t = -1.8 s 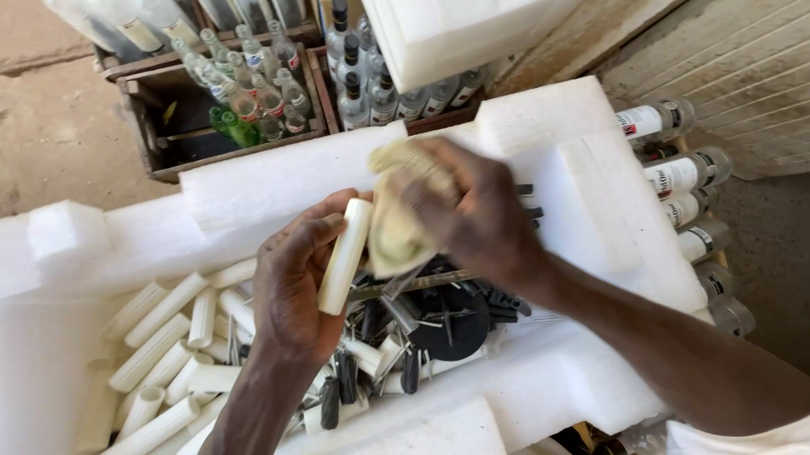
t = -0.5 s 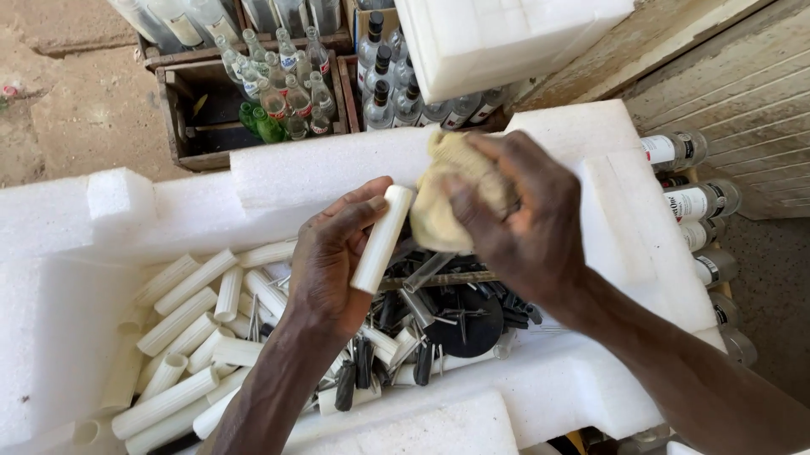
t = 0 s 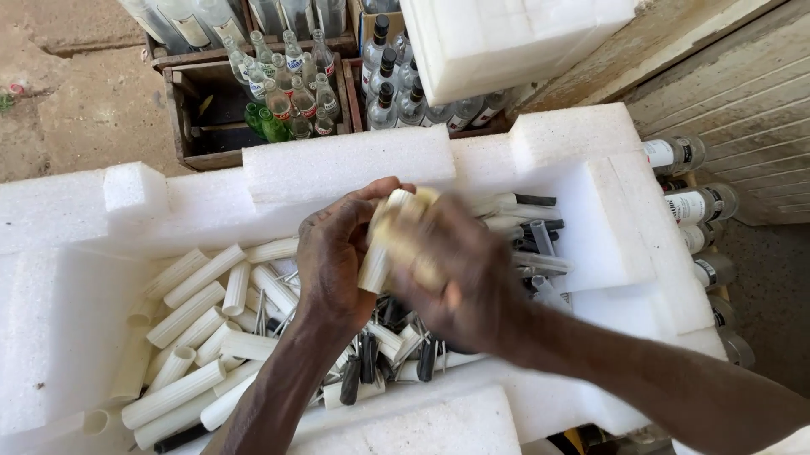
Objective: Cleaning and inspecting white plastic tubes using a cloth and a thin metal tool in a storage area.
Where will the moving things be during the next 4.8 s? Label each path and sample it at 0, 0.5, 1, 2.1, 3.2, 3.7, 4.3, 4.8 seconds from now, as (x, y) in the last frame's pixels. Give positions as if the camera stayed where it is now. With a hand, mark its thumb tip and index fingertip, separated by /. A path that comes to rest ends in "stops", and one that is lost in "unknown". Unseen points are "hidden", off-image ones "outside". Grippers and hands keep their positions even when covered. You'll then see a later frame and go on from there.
white ribbed plastic tube: (383, 241) (398, 228) (389, 226) (377, 228) (377, 239) stops
yellowish cloth: (408, 235) (440, 221) (440, 209) (425, 223) (400, 277) (377, 293) (389, 279) (381, 289)
left hand: (377, 212)/(399, 191) (406, 245)/(415, 176) (389, 244)/(408, 178) (362, 194)/(393, 181) (381, 199)/(395, 181) (376, 198)/(385, 182) (372, 197)/(379, 176) (374, 204)/(384, 180)
right hand: (397, 260)/(394, 221) (436, 194)/(438, 168) (435, 190)/(431, 155) (407, 213)/(412, 174) (383, 273)/(380, 233) (368, 312)/(362, 265) (379, 298)/(376, 251) (374, 303)/(368, 257)

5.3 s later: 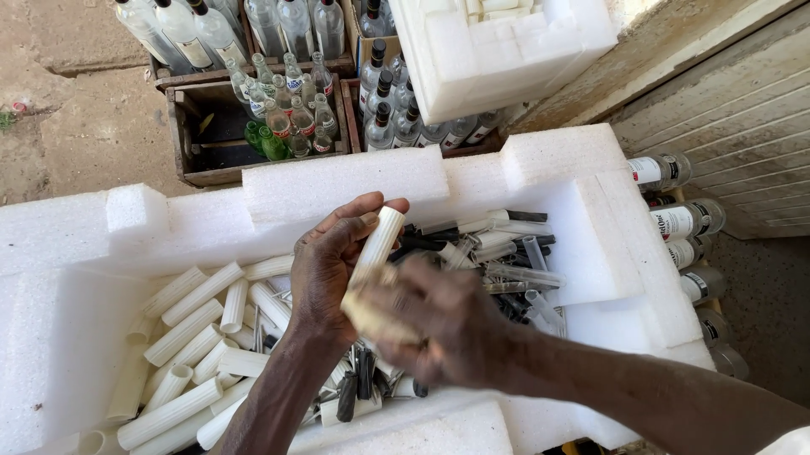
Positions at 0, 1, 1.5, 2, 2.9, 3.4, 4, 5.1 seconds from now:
white ribbed plastic tube: (375, 253) (376, 259) (379, 249) (375, 254) (379, 253) (375, 246) (350, 211) (379, 219)
yellowish cloth: (377, 308) (401, 278) (381, 296) (375, 312) (422, 245) (415, 237) (385, 234) (419, 229)
left hand: (374, 224)/(383, 203) (374, 227)/(388, 206) (360, 217)/(387, 204) (349, 209)/(387, 208) (373, 226)/(393, 200) (366, 215)/(378, 182) (348, 201)/(341, 176) (386, 216)/(376, 187)
right hand: (373, 322)/(368, 275) (385, 287)/(385, 243) (374, 310)/(364, 267) (373, 340)/(351, 298) (418, 222)/(422, 186) (407, 234)/(417, 191) (388, 262)/(380, 192) (408, 241)/(412, 166)

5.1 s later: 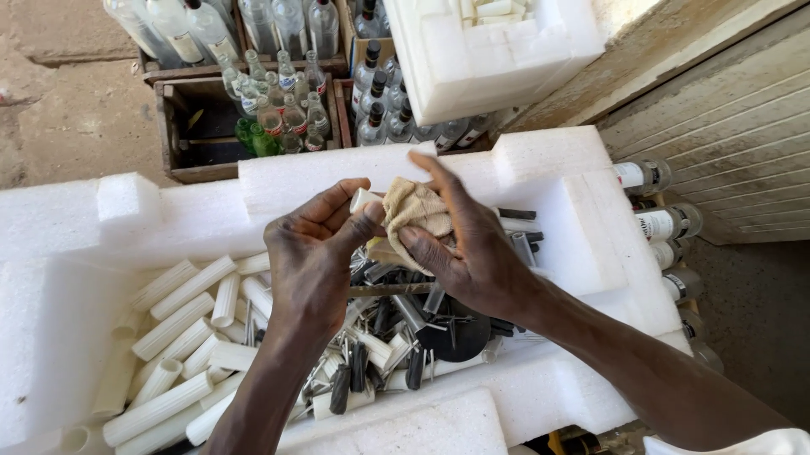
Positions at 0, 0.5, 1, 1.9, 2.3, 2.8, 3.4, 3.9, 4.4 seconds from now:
white ribbed plastic tube: (375, 212) (392, 218) (406, 217) (439, 263) (415, 232) (440, 246) (441, 246) (442, 246) (435, 255)
yellowish cloth: (415, 222) (416, 246) (426, 229) (434, 224) (429, 246) (445, 235) (422, 235) (444, 236) (438, 239)
left hand: (382, 209)/(372, 181) (369, 202)/(362, 163) (444, 278)/(381, 163) (454, 306)/(418, 190) (433, 289)/(396, 179) (462, 306)/(430, 187) (439, 299)/(402, 192) (468, 308)/(434, 184) (456, 307)/(420, 192)
right hand: (404, 233)/(409, 161) (426, 207)/(388, 189) (430, 207)/(403, 197) (430, 205)/(404, 195) (433, 216)/(393, 220) (448, 191)/(408, 205) (411, 236)/(405, 217) (449, 183)/(404, 195) (439, 196)/(407, 210)

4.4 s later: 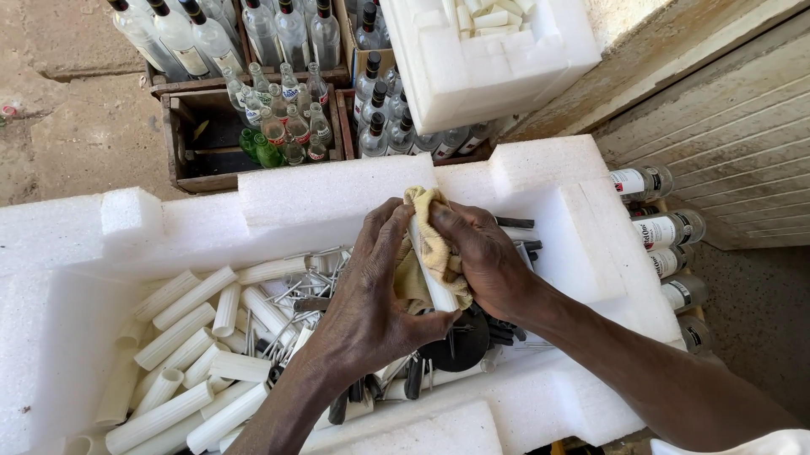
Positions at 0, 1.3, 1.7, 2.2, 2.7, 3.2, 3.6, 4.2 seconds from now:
white ribbed plastic tube: (429, 265) (435, 278) (428, 260) (400, 238) (411, 247) (403, 242) (400, 240) (413, 235)
yellowish cloth: (432, 249) (436, 252) (439, 262) (427, 259) (426, 260) (431, 273) (425, 265) (444, 276)
left hand: (451, 317)/(413, 203) (454, 319)/(409, 201) (461, 315)/(412, 205) (423, 299)/(382, 201) (455, 300)/(400, 196) (448, 307)/(405, 223) (442, 292)/(392, 196) (403, 239)/(388, 197)
right hand: (432, 206)/(401, 221) (424, 218)/(422, 248) (436, 212)/(396, 230) (404, 276)/(391, 228) (423, 221)/(390, 237) (408, 260)/(389, 242) (414, 231)/(408, 256) (430, 221)/(417, 248)

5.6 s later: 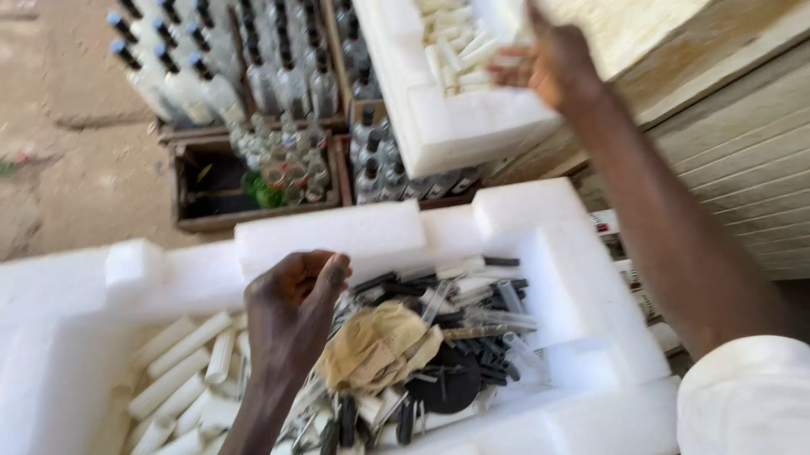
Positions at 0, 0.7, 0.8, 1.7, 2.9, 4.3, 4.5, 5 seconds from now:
yellowish cloth: (377, 346) (404, 324) (424, 303) (428, 291) (419, 259) (406, 284) (410, 276) (420, 293)
white ribbed plastic tube: hidden hidden hidden (288, 326) (413, 289) (379, 259) (383, 263) (393, 274)
left hand: (346, 258)/(341, 260) (274, 335)/(273, 330) (271, 340)/(278, 336) (279, 340)/(298, 319) (437, 330)/(383, 228) (421, 319)/(361, 225) (428, 336)/(394, 238) (426, 313)/(378, 234)
right hand: (526, 20)/(518, 21) (420, 328)/(390, 289) (429, 307)/(407, 270) (429, 290)/(409, 259) (405, 264)/(395, 234) (408, 298)/(393, 237) (402, 294)/(399, 225) (408, 273)/(388, 278)

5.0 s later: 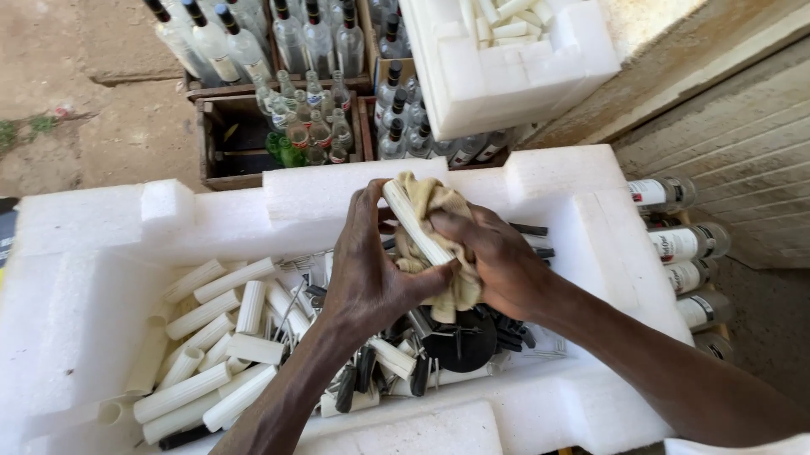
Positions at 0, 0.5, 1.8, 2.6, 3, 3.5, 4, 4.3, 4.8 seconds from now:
yellowish cloth: (443, 246) (439, 227) (434, 235) (436, 236) (443, 232) (446, 218) (435, 230) (448, 248) (458, 256)
white ribbed plastic tube: (416, 225) (443, 247) (408, 210) (429, 228) (440, 237) (455, 262) (443, 244) (436, 234) (406, 217)
left hand: (447, 268)/(402, 187) (469, 293)/(425, 185) (444, 277)/(401, 185) (449, 285)/(413, 200) (469, 283)/(416, 187) (472, 303)/(446, 202) (447, 294)/(416, 204) (466, 282)/(416, 186) (443, 264)/(380, 163)
right hand: (431, 227)/(411, 232) (433, 207)/(413, 196) (427, 265)/(418, 188) (423, 257)/(414, 195) (439, 210)/(413, 210) (436, 221)/(422, 195) (417, 259)/(416, 203) (439, 222)/(416, 211) (446, 245)/(425, 235)

